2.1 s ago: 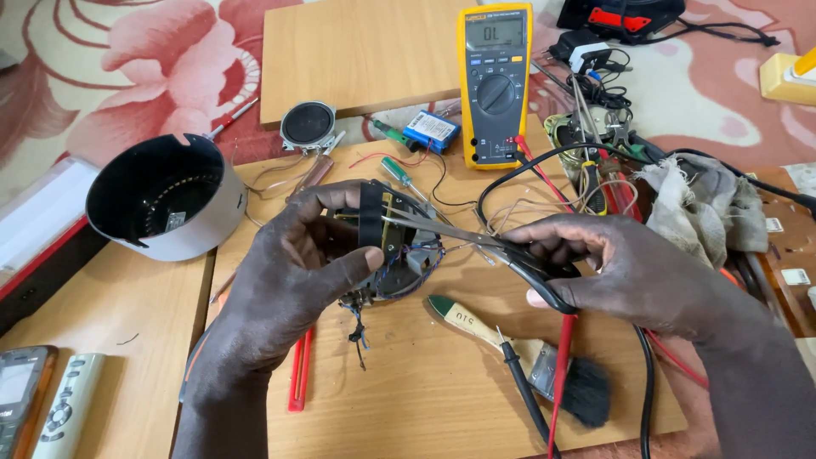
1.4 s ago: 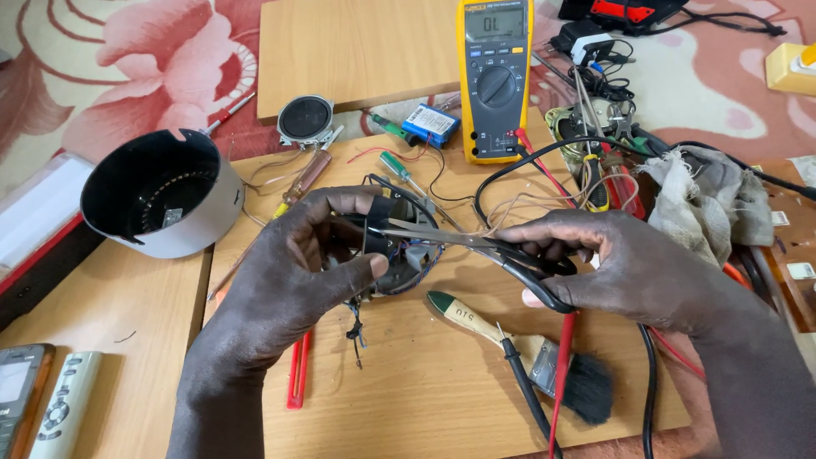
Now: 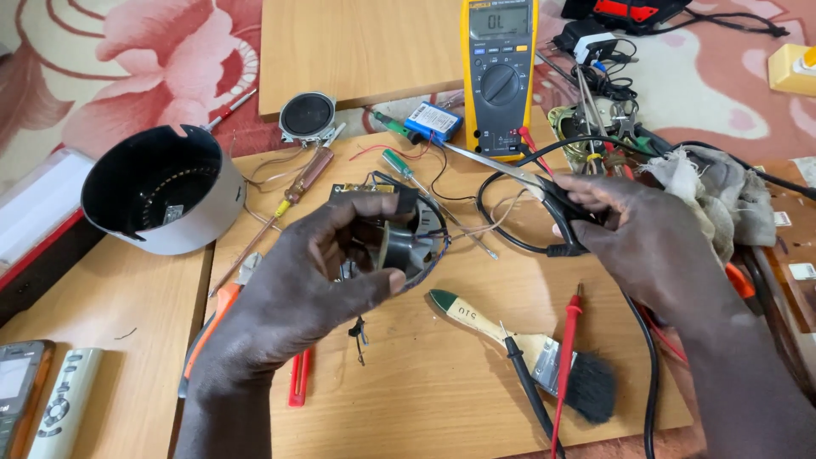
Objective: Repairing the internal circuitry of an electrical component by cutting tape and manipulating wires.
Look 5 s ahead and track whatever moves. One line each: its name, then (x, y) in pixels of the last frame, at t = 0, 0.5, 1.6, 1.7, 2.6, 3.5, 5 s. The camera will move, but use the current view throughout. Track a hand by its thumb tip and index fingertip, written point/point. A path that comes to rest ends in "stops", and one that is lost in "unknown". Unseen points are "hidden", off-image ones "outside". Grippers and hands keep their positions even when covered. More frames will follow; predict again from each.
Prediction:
black-handled scissors: (535, 182) (533, 196) (492, 184) stops
roll of black electrical tape: (376, 245) (513, 312) (549, 292) (549, 292) (549, 292) hidden hidden
small strip of black tape: (405, 201) (535, 283) hidden hidden hidden hidden hidden
transformer assembly with wires: (405, 240) (405, 240) (373, 213) (373, 213) (370, 211) (362, 213) (360, 211)
left hand: (393, 287)/(403, 209) (520, 338)/(526, 282) (444, 257)/(442, 240) (446, 265)/(442, 240) (461, 240)/(451, 213) (436, 245)/(452, 220) (444, 230)/(456, 225)
right hand: (570, 236)/(559, 183) (576, 229)/(556, 197) (532, 223)/(529, 187) (514, 245)/(511, 198) (497, 230)/(511, 138) (469, 236)/(476, 164) (477, 252)/(483, 233)

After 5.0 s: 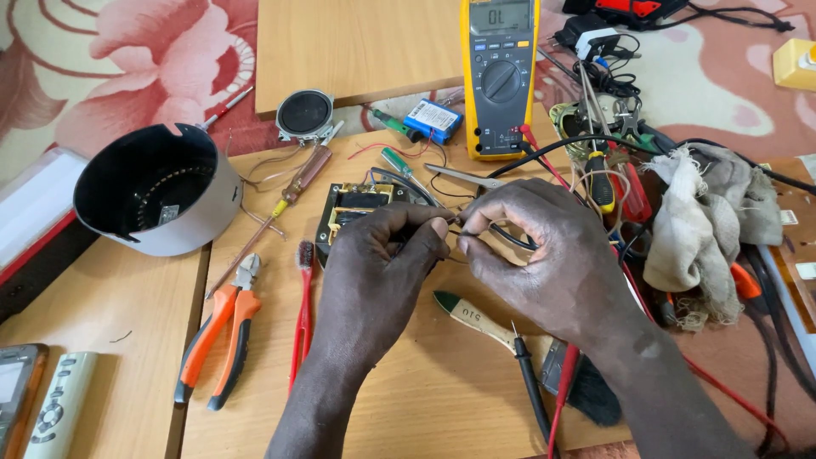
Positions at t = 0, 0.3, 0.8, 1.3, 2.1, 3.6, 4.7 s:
left hand: (440, 229)/(452, 225) (444, 234)/(450, 229) (441, 220)/(455, 247) (437, 226)/(444, 232) (439, 229)/(446, 230) (437, 233)/(440, 235) (439, 231)/(438, 221)
right hand: (473, 252)/(479, 232) (468, 238)/(475, 225) (474, 232)/(476, 219) (468, 244)/(471, 235) (466, 247)/(473, 226) (475, 241)/(470, 212) (474, 246)/(485, 214)

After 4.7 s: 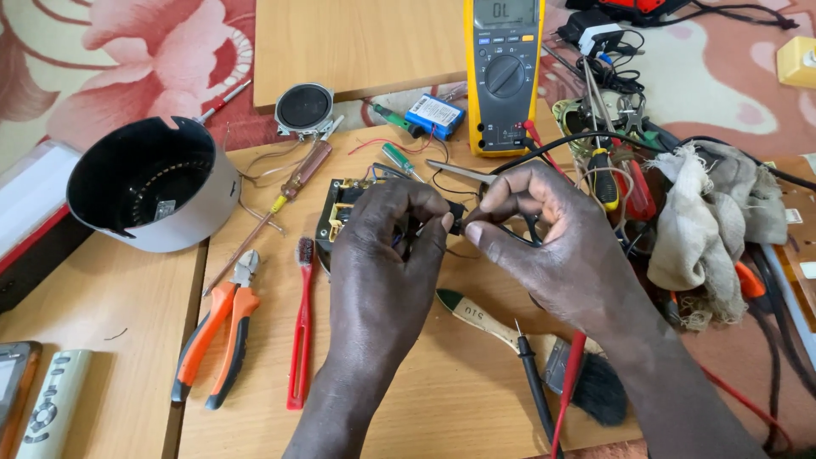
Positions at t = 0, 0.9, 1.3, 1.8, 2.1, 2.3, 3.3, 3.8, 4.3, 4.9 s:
small strip of black tape: (456, 218) (462, 224) (459, 230) hidden hidden hidden (459, 220) (461, 224) (467, 226) (449, 263)
transformer assembly with wires: (347, 208) (357, 213) (360, 218) (358, 218) (357, 218) (355, 218) (354, 216) (353, 217) (351, 216) (372, 236)
left hand: (442, 228)/(442, 218) (443, 236)/(450, 218) (439, 249)/(442, 220) (449, 235)/(443, 223) (447, 240)/(444, 228) (447, 238)/(442, 229) (443, 232)/(440, 217) (448, 238)/(446, 226) (445, 237)/(442, 227) (304, 167)/(326, 177)
right hand: (478, 244)/(489, 211) (483, 241)/(500, 215) (482, 236)/(498, 221) (481, 238)/(478, 213) (477, 238)/(468, 211) (475, 252)/(463, 208) (479, 217)/(466, 227) (475, 240)/(467, 197) (494, 205)/(479, 182) (497, 213)/(492, 190)

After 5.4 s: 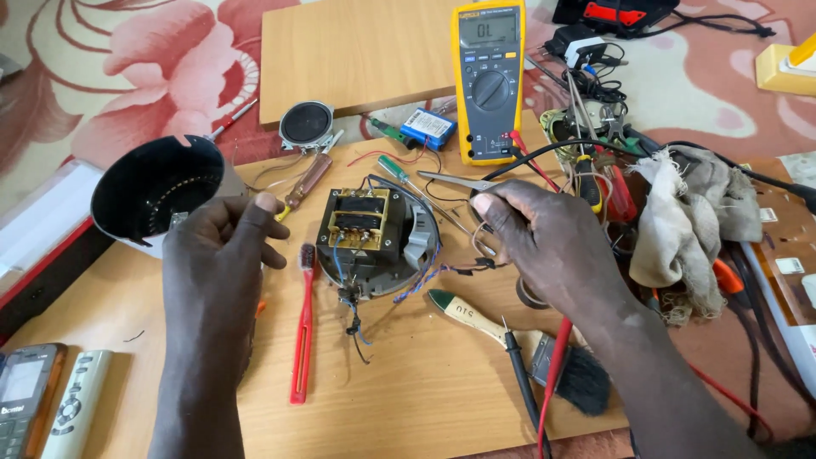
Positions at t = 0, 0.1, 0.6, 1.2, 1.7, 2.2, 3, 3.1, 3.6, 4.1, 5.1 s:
left hand: (266, 199)/(279, 212) (283, 221)/(288, 229) (376, 374)/(359, 337) (271, 283)/(273, 264) (318, 250)/(319, 234) (346, 252)/(347, 248) (355, 241)/(354, 243) (355, 241)/(355, 244) (354, 239)/(351, 241) (346, 237)/(347, 240) (340, 237)/(342, 240)
right hand: (484, 210)/(481, 202) (483, 211)/(485, 207) (482, 220)/(481, 212) (472, 225)/(475, 219) (448, 215)/(445, 201) (387, 272)/(382, 256) (510, 155)/(512, 150) (512, 146)/(514, 143) (494, 91)/(504, 101) (494, 92)/(501, 99) (524, 100)/(504, 91)

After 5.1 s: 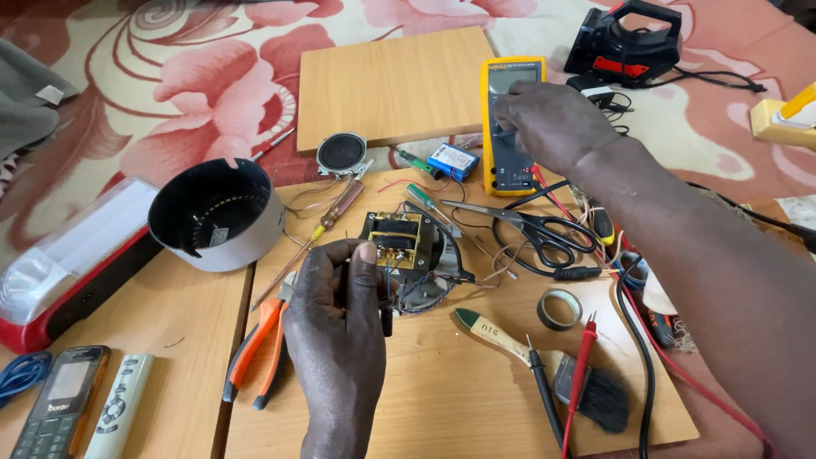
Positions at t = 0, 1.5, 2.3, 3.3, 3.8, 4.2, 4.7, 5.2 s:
transformer assembly with wires: (405, 255) (391, 258) stops
red toothbrush: (325, 306) (325, 306) (325, 306) (325, 306) (325, 306) (325, 306) (348, 342) (354, 352)
left hand: (370, 251)/(369, 255) (300, 301)/(329, 300) (366, 319)/(380, 325) (356, 341)/(363, 326) (363, 336)/(361, 328) (344, 326)/(310, 307) (312, 310)/(328, 301) (284, 299)/(305, 293)
right hand: (531, 135)/(513, 127) (416, 321)/(418, 306) (382, 343)/(380, 313) (410, 318)/(405, 309) (411, 318)/(404, 309) (413, 313)/(407, 303) (402, 321)/(408, 319) (385, 356)/(386, 358)

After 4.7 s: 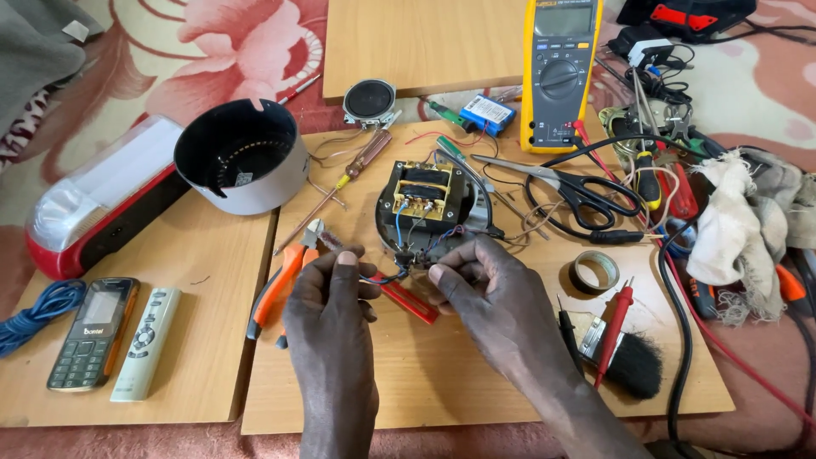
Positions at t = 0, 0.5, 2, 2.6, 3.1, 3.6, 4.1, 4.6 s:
left hand: (348, 261)/(363, 254) (321, 248)/(341, 244) (344, 219)/(347, 201) (382, 242)/(373, 223) (380, 229)/(382, 243) (375, 236)/(373, 225) (371, 233)/(369, 232) (369, 234)/(367, 232)
right hand: (436, 279)/(442, 278) (418, 311)/(418, 314) (388, 326)/(397, 324) (402, 330)/(397, 306) (397, 322)/(403, 308) (590, 206)/(591, 200) outside outside

